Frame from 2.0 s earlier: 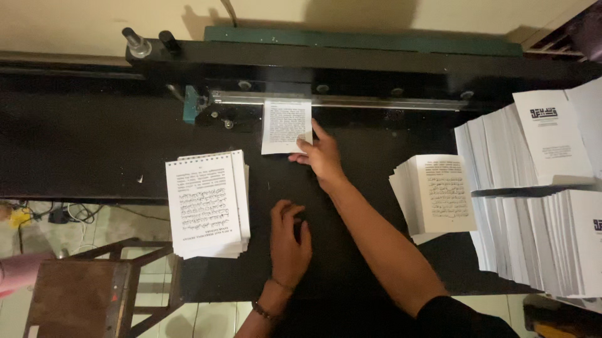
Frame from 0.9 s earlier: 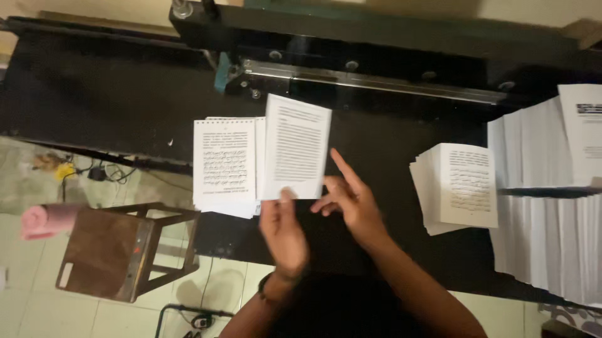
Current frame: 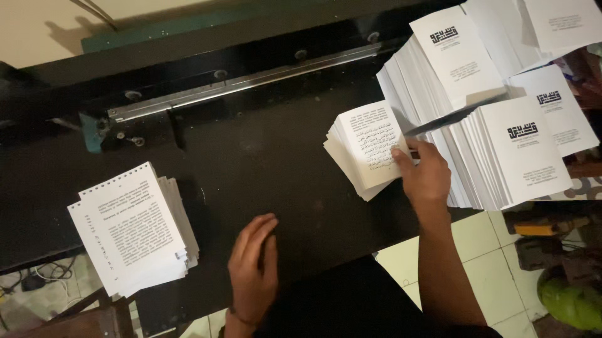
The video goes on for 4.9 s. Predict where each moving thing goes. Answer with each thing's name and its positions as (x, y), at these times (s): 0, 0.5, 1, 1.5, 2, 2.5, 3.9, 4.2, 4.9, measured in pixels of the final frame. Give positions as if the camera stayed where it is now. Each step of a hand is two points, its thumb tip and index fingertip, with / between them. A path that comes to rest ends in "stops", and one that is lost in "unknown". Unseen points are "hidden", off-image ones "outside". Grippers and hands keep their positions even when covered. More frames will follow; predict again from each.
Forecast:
bundle of printed pages: (374, 143) (375, 142) (377, 140) (303, 194) (325, 212) (325, 218) (218, 138) (204, 128) (204, 125)
left hand: (272, 240)/(275, 220) (284, 232)/(290, 216) (298, 233)/(304, 218) (279, 202)/(274, 195) (313, 227)/(302, 219) (302, 222)/(297, 224) (236, 223)/(222, 202) (237, 224)/(229, 206) (250, 225)/(242, 210)
right hand: (396, 151)/(405, 142) (394, 151)/(411, 144) (395, 150)/(411, 144) (323, 207)/(322, 195) (318, 222)/(334, 203) (315, 219)/(331, 213) (230, 153)/(239, 124) (214, 142)/(217, 117) (214, 135)/(227, 109)

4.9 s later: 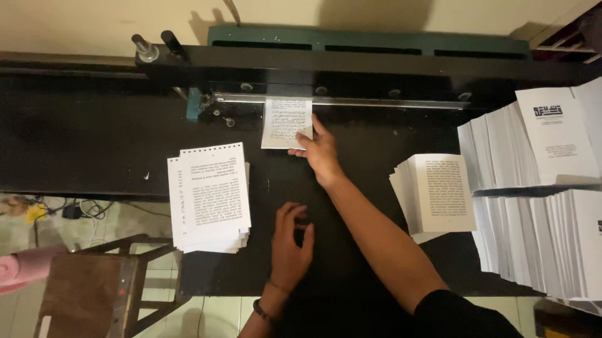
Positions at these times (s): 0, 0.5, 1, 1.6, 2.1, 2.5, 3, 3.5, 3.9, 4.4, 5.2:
bundle of printed pages: (287, 123) (308, 169) (214, 188) stops
bundle of printed pages: (445, 192) (445, 192) (445, 192) (445, 190) (446, 189) (415, 208) (383, 243) (377, 241) (348, 216) (318, 158) (288, 122)
left hand: (310, 224)/(307, 209) (311, 225)/(285, 190) (272, 230)/(236, 192) (332, 241)/(341, 229) (344, 242)/(353, 229) (362, 225)/(350, 195) (365, 254)/(355, 237) (358, 236)/(359, 237) (340, 225)/(337, 220) (303, 219)/(295, 201) (316, 228)/(309, 212)
right hand: (297, 134)/(313, 115) (322, 193)/(337, 167) (443, 202)/(442, 185) (462, 201)/(479, 198) (462, 201)/(483, 200) (428, 223)/(456, 192) (374, 248)/(397, 241) (364, 238)/(383, 235) (360, 243)/(361, 229) (329, 177)/(341, 155) (300, 134)/(311, 114)

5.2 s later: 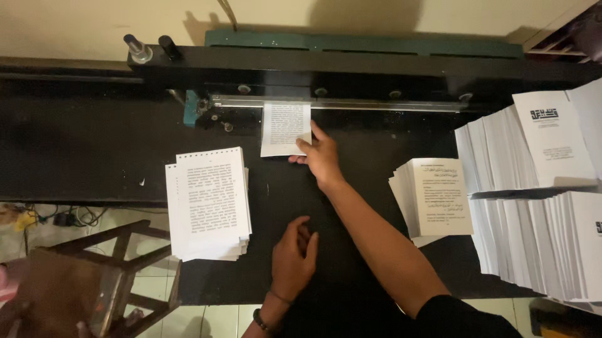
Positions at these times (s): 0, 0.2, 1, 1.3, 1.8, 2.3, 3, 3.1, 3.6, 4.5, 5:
bundle of printed pages: (286, 129) (286, 128) (311, 181) (198, 192) (208, 196) stops
bundle of printed pages: (442, 196) (442, 196) (442, 196) (442, 196) (436, 196) (442, 196) (367, 259) (366, 260) (369, 248) (327, 180) (290, 133)
left hand: (315, 235)/(309, 219) (316, 236)/(310, 220) (304, 227)/(309, 218) (224, 247)/(214, 226) (271, 239)/(253, 216) (349, 254)/(356, 237) (357, 263)/(350, 252) (359, 265)/(352, 259) (356, 245)/(354, 244) (303, 212)/(291, 196) (301, 225)/(300, 210)
right hand: (298, 140)/(309, 120) (297, 141)/(309, 121) (347, 216)/(351, 184) (422, 222)/(415, 208) (464, 209)/(471, 207) (469, 210)/(483, 211) (378, 267)/(394, 249) (361, 269)/(384, 253) (366, 245)/(378, 243) (342, 199)/(351, 174) (300, 151)/(309, 131)

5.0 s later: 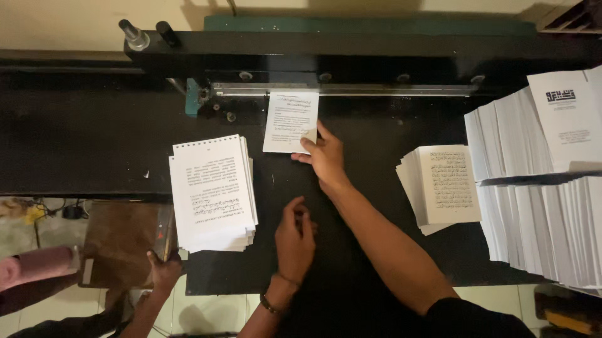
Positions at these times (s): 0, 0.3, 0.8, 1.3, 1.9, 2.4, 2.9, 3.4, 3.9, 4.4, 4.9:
bundle of printed pages: (292, 122) (290, 117) (320, 170) (354, 221) (359, 226) (349, 214) (350, 221) (352, 206) (355, 210) (340, 203) (324, 174)
left hand: (304, 215)/(303, 200) (312, 218)/(310, 205) (278, 204)/(292, 192) (338, 226)/(334, 209) (348, 226)/(345, 209) (332, 226)/(329, 206) (343, 228)/(336, 214) (335, 213)/(332, 206) (342, 211)/(338, 206) (329, 209)/(329, 202) (303, 207)/(287, 189)
right hand: (302, 140)/(311, 119) (302, 130)/(310, 109) (339, 189)/(343, 168) (386, 225)/(376, 217) (388, 227)/(382, 217) (464, 194)/(481, 173) (357, 229)/(380, 209) (349, 211)/(368, 201) (344, 210)/(358, 207) (353, 224)/(349, 206) (339, 189)/(347, 164)

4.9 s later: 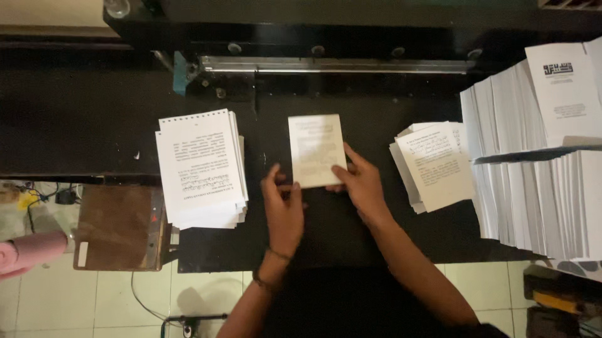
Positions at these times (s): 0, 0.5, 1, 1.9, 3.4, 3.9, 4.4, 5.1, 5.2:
bundle of printed pages: (317, 151) (282, 98) (281, 95) (278, 95) (201, 170) stops
bundle of printed pages: (435, 166) (435, 166) (435, 166) (435, 166) (441, 163) (439, 167) (365, 186) (369, 189) (368, 190)
left hand: (296, 185)/(279, 167) (294, 195)/(296, 181) (305, 202)/(307, 189) (309, 193)/(304, 180) (344, 216)/(352, 202) (366, 206)/(363, 183) (341, 188)/(342, 177) (350, 188)/(350, 191) (350, 188)/(349, 190)
right hand: (332, 167)/(341, 142) (294, 115)/(304, 95) (293, 106)/(300, 86) (292, 106)/(304, 86) (454, 167)/(479, 162) (454, 173)/(474, 170) (369, 195)/(382, 183) (362, 191)/(379, 191) (359, 190)/(377, 188)

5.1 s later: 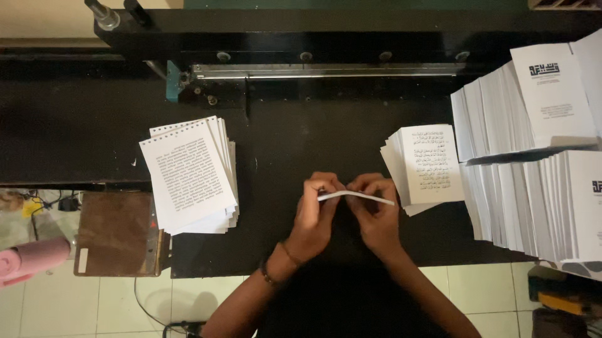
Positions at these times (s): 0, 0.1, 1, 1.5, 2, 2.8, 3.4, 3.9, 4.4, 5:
bundle of printed pages: (355, 194) (354, 195) (302, 148) (274, 102) (272, 102) (157, 161) (180, 172) stops
bundle of printed pages: (432, 163) (432, 163) (432, 163) (432, 163) (432, 163) (432, 163) (428, 163) (427, 162) (395, 182) (354, 219)
left hand: (336, 194)/(336, 196) (336, 194)/(335, 195) (280, 191)/(262, 172) (284, 199)/(278, 181) (286, 202)/(282, 185) (196, 212)/(177, 183) (300, 227)/(306, 211) (314, 221)/(324, 208) (352, 197)/(348, 172) (346, 220)/(337, 207)
right hand: (350, 195)/(367, 195) (348, 195)/(364, 192) (316, 167)/(327, 141) (282, 117)/(297, 95) (282, 114)/(298, 92) (400, 171)/(399, 156) (450, 169)/(463, 168) (448, 169)/(463, 167) (412, 194)/(427, 176) (349, 221)/(369, 211)

